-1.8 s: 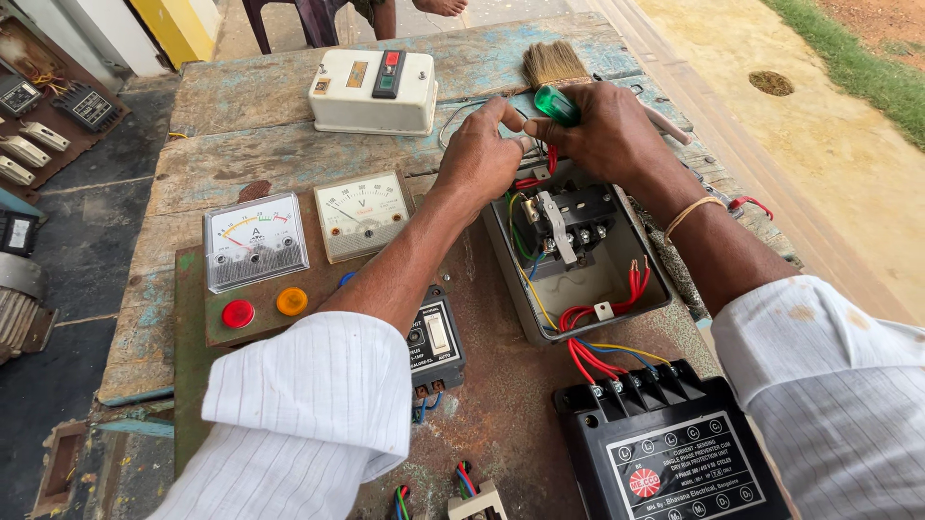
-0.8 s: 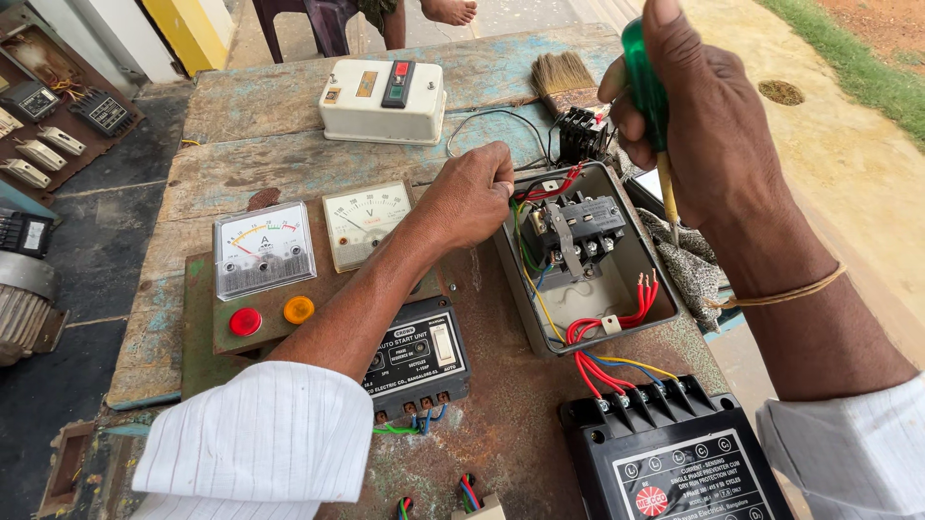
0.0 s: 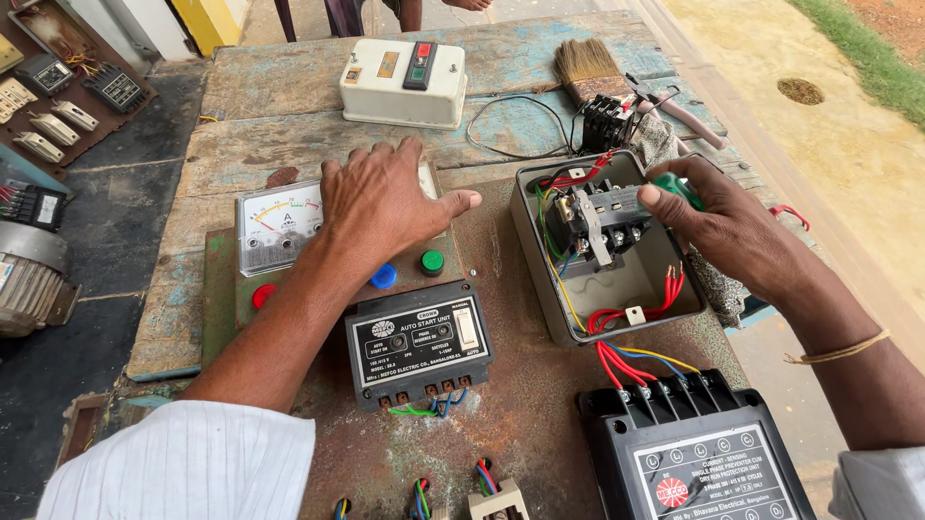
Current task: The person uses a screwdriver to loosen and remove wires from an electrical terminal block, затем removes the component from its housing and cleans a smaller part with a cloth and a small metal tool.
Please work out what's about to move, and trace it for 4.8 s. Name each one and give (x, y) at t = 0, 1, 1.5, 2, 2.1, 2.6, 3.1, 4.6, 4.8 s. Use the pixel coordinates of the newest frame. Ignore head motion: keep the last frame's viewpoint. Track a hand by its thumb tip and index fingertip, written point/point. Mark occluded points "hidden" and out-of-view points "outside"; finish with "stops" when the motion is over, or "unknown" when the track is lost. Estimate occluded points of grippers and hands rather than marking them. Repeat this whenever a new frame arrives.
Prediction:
green-handled screwdriver: (675, 192) (717, 209) (723, 230) (755, 232) (743, 237) outside outside (836, 158) (841, 154)
rusty green control panel with meters and starter box: (465, 296) (477, 293) (472, 305) (472, 302) (475, 329) (499, 317) (492, 322) (509, 248) (509, 236)
left hand: (475, 204)/(411, 164) (451, 152)/(419, 121) unknown
right hand: (643, 208)/(653, 190) (684, 229)/(694, 229) (690, 241)/(695, 243) (722, 240)/(726, 222) (719, 241)/(728, 218) outside/(903, 234) outside outside/(883, 196) outside/(884, 188)

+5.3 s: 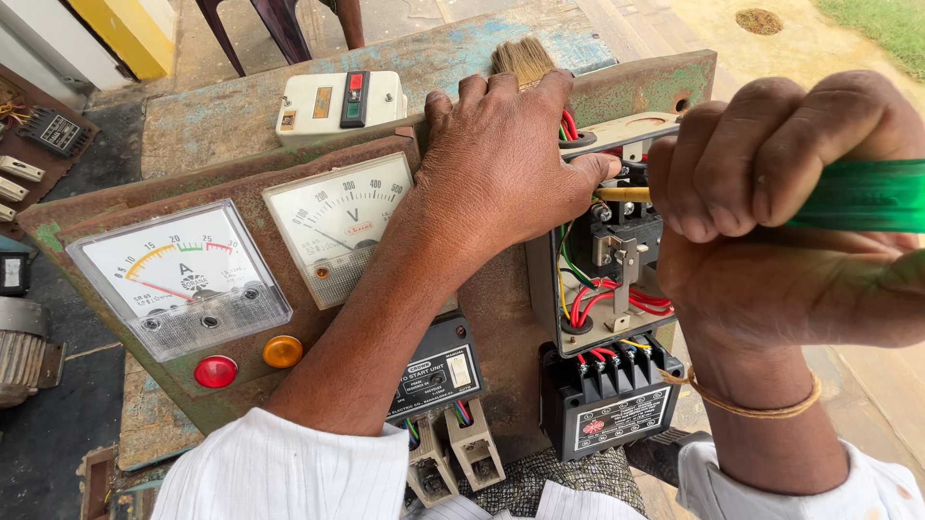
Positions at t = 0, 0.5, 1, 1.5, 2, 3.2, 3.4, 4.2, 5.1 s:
green-handled screwdriver: (802, 195) (770, 213) (803, 224) (836, 241) (865, 237) (877, 281) (900, 292) (899, 235) outside
left hand: (608, 167)/(558, 84) (603, 171)/(559, 81) (571, 181)/(559, 78) (565, 175)/(562, 106) (578, 182)/(570, 89) (572, 217)/(598, 98) (576, 211)/(602, 106) (568, 208)/(599, 112) (563, 204)/(599, 110)
right hand: outside/(771, 209) outside/(723, 244) outside/(740, 254) outside/(790, 280) outside/(794, 305) outside/(835, 280) outside/(841, 307) outside/(811, 290) outside/(881, 274)

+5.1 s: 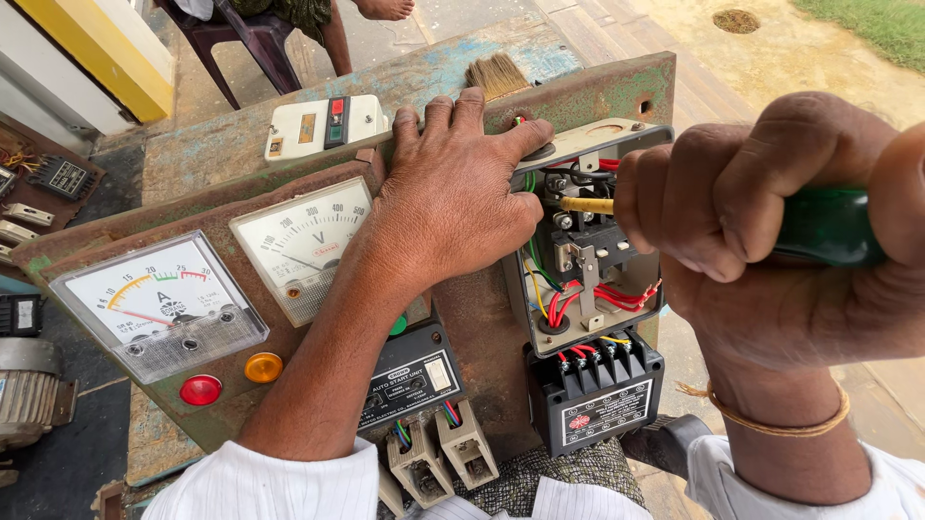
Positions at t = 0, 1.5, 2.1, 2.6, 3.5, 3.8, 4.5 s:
green-handled screwdriver: (788, 222) (695, 230) (728, 245) (723, 266) (695, 221) (719, 246) (726, 247)
right hand: (907, 180)/(755, 253) (890, 282)/(694, 306) (876, 263)/(690, 302) (840, 228)/(689, 290) (871, 216)/(689, 286) (845, 218)/(674, 284) (918, 177)/(688, 262)

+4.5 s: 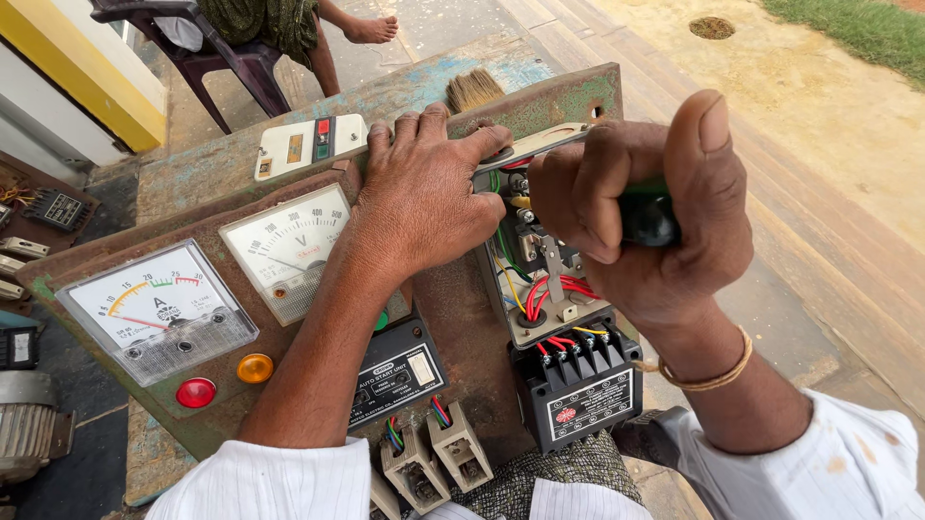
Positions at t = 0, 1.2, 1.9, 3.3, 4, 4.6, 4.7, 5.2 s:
green-handled screwdriver: (636, 214) (643, 200) (802, 180) (864, 202) outside (891, 235) (891, 234) (846, 235)
rusty green control panel with meters and starter box: (402, 303) (398, 300) (411, 297) (463, 295) (475, 305) (472, 304) (470, 305) (459, 310)
left hand: (480, 212)/(500, 129) (485, 208)/(501, 126) (492, 210)/(508, 120) (520, 234)/(540, 126) stops
right hand: (762, 139)/(615, 233) (806, 122)/(636, 224) outside/(837, 243) outside/(835, 248) outside/(902, 255) outside/(830, 269) outside/(837, 260) outside/(810, 306)

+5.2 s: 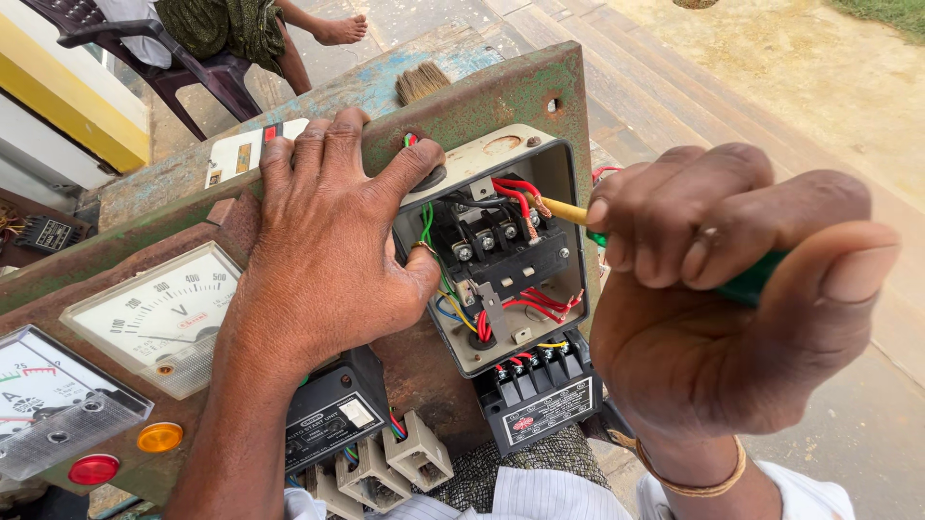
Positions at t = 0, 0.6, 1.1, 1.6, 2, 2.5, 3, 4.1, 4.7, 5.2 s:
green-handled screwdriver: (694, 260) (666, 270) (661, 246) (630, 210) (568, 217) (582, 181) (512, 183) (509, 183) (616, 154) (490, 218)
rusty green control panel with meters and starter box: (351, 348) (338, 355) (333, 345) (322, 335) (321, 330) (322, 326) (322, 324) (323, 327) (328, 334) (329, 335)
left hand: (421, 262)/(428, 143) (408, 262)/(424, 146) (409, 254)/(420, 144) (402, 245)/(413, 136) (402, 241)/(408, 137) (397, 236)/(406, 137) (398, 232)/(399, 134) (391, 231)/(394, 145) (398, 234)/(397, 144) (400, 237)/(399, 141)
right hand: (838, 330)/(676, 339) (767, 253)/(646, 315) (856, 280)/(638, 307) (570, 212)/(645, 198) (558, 259)/(591, 202) (534, 249)/(549, 205) (510, 230)/(540, 160) (499, 189)/(511, 142) (556, 157)/(581, 116) (419, 279)/(499, 180)

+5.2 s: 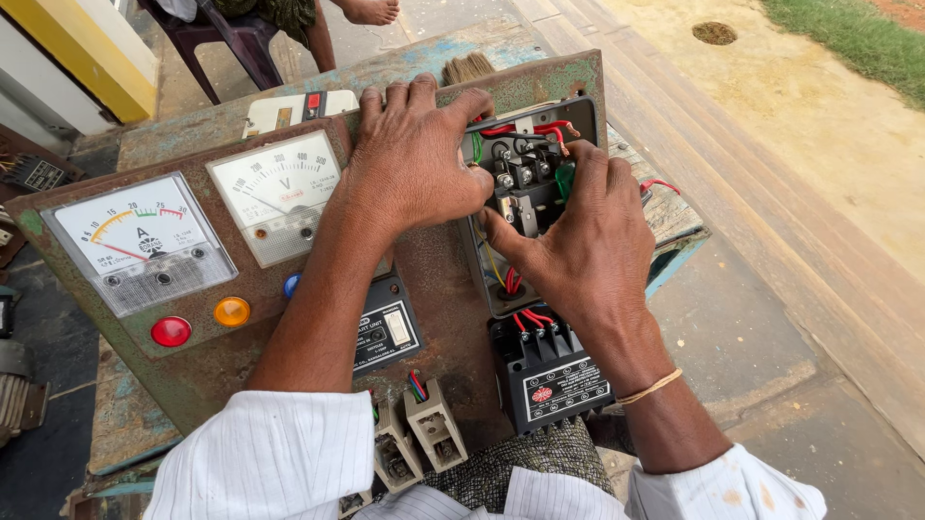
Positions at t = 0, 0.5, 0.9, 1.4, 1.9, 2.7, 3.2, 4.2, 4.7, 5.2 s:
green-handled screwdriver: (565, 178) (561, 181) (710, 170) (751, 112) (714, 132) (725, 154) (729, 153) (724, 149) (683, 103) (676, 93)
rusty green control panel with meters and starter box: (383, 272) (385, 270) (381, 267) (385, 253) (395, 237) (414, 238) (418, 236) (415, 244) (396, 245) (387, 239)
left hand: (467, 189)/(480, 101) (470, 190)/(480, 97) (469, 202)/(480, 94) (472, 203)/(488, 89) (484, 198)/(498, 70) (494, 198)/(507, 68) (497, 200)/(509, 72) (499, 203)/(509, 71) (485, 192)/(496, 70) (475, 187)/(484, 73)
right hand: (487, 226)/(580, 144) (489, 224)/(575, 155) (748, 56)/(707, 91) outside/(778, 124) (846, 140)/(718, 177) (845, 165)/(727, 186) (828, 163)/(726, 178) (831, 149)/(742, 162) (756, 61)/(731, 91) (656, 100)/(690, 84)

